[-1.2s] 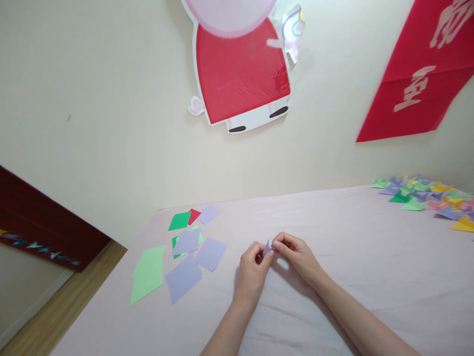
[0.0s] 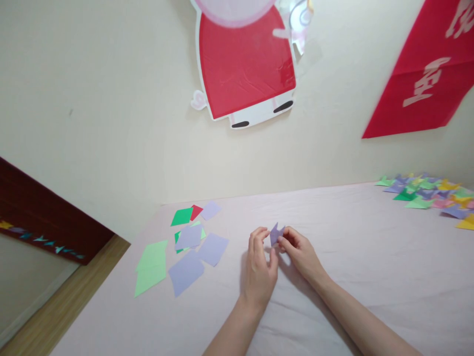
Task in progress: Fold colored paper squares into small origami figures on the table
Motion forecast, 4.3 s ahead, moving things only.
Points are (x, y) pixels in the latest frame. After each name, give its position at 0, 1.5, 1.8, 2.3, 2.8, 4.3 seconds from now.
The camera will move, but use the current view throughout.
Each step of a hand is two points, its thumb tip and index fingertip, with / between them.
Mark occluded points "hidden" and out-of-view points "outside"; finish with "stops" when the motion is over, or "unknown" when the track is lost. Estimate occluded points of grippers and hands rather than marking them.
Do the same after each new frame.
purple origami figure: (275, 235) (275, 242) stops
left hand: (269, 249)/(271, 235) (269, 241)/(270, 247) (271, 239)/(270, 248) (272, 242)/(270, 249) (273, 244)/(273, 250) (272, 243)/(268, 250)

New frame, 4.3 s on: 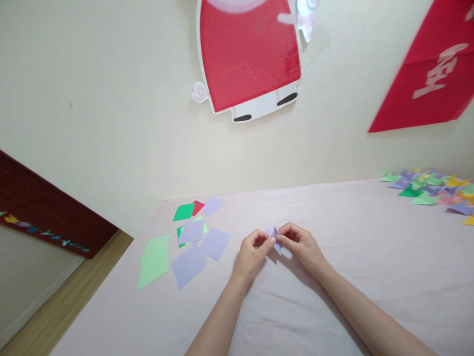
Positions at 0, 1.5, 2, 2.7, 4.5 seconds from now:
left hand: (274, 238)/(270, 244) (269, 241)/(262, 235) (280, 247)/(276, 250) (282, 251)/(278, 256) (277, 253)/(281, 250)
right hand: (275, 236)/(280, 239) (274, 237)/(275, 230) (275, 237)/(281, 243) (278, 233)/(286, 246) (289, 241)/(288, 248)

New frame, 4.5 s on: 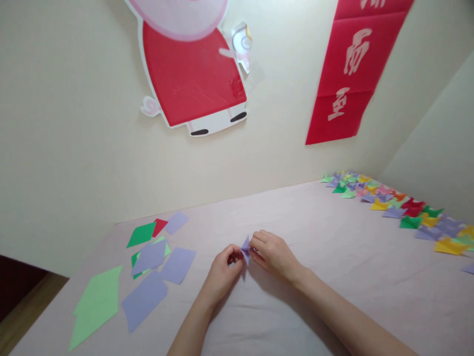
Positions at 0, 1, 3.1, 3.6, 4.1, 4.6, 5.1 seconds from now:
purple origami figure: (246, 249) (358, 200) hidden hidden hidden (355, 201) (355, 201)
right hand: (252, 248)/(251, 255) (360, 194)/(370, 201) (237, 287)/(248, 323) (232, 301)/(230, 310) (228, 309)/(228, 319) (230, 309)/(228, 318) (234, 309)/(228, 317)

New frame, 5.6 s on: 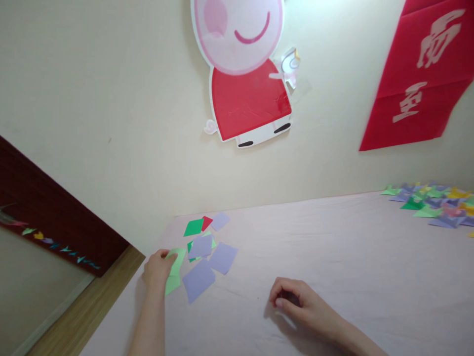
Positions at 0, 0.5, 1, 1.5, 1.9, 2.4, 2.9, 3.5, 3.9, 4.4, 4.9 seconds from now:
light green paper square: (175, 262) (312, 283) (302, 278) (300, 278) (300, 278) (301, 277) (305, 277) (305, 278) (305, 279) (302, 279) (301, 283)
left hand: (176, 251)/(172, 254) (300, 293)/(317, 290) (296, 316)/(297, 282) (303, 313)/(305, 286) (304, 312)/(306, 285) (306, 311)/(307, 286) (304, 311)/(307, 291) (290, 312)/(292, 299) (286, 315)/(290, 295) (297, 298)/(292, 264) (295, 299)/(293, 265)
right hand: (278, 300)/(273, 305) (327, 282)/(322, 291) (311, 272)/(314, 280) (307, 269)/(307, 273) (306, 268)/(305, 273) (306, 269)/(306, 275) (316, 283)/(306, 273) (338, 280)/(316, 264) (321, 279)/(311, 267) (316, 284)/(305, 273) (316, 280)/(302, 275)

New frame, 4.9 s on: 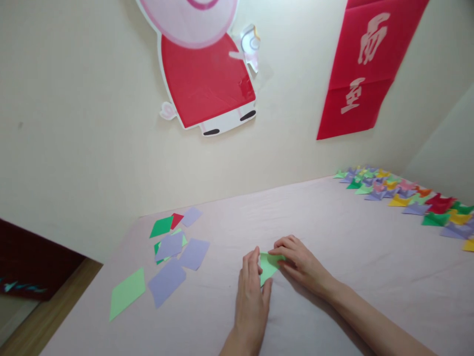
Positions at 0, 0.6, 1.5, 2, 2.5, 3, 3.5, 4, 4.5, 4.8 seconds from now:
light green paper square: (269, 266) (276, 270) (267, 259) (266, 259) (268, 256) (268, 257) (271, 257) (269, 258) stops
left hand: (263, 281)/(261, 251) (276, 290)/(271, 253) (263, 293)/(264, 261) (268, 286)/(269, 262) (274, 287)/(274, 263) (275, 286)/(272, 262) (274, 286)/(270, 268) (264, 287)/(259, 277) (255, 293)/(254, 272) (259, 279)/(250, 245)
right hand: (280, 260)/(269, 258) (281, 261)/(277, 269) (275, 252)/(271, 249) (276, 252)/(272, 257) (276, 252)/(272, 256) (277, 251)/(271, 255) (274, 261)/(270, 255) (285, 261)/(274, 252) (299, 254)/(281, 245) (280, 264)/(266, 251)

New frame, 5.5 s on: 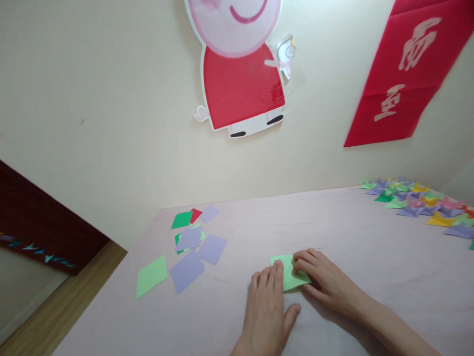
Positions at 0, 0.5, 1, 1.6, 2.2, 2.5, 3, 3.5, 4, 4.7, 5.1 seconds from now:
light green paper square: (290, 272) (286, 263) (286, 263) (286, 263) (285, 264) (287, 262) (288, 264) (280, 260) (288, 263) (296, 269) (294, 268)
left hand: (296, 303)/(283, 265) (287, 296)/(286, 266) (295, 300)/(287, 270) (300, 299)/(287, 269) (298, 297)/(289, 274) (297, 295)/(290, 273) (285, 289)/(280, 280) (267, 270)/(270, 258) (279, 259)/(289, 251) (277, 264)/(284, 270) (276, 271)/(288, 272)
right hand: (305, 279)/(297, 281) (294, 256)/(292, 258) (290, 257)/(289, 259) (290, 258)/(289, 259) (290, 258)/(290, 260) (290, 264)/(289, 257) (310, 269)/(288, 251) (305, 266)/(289, 254) (311, 270)/(290, 267) (320, 264)/(307, 276) (305, 265)/(300, 269)

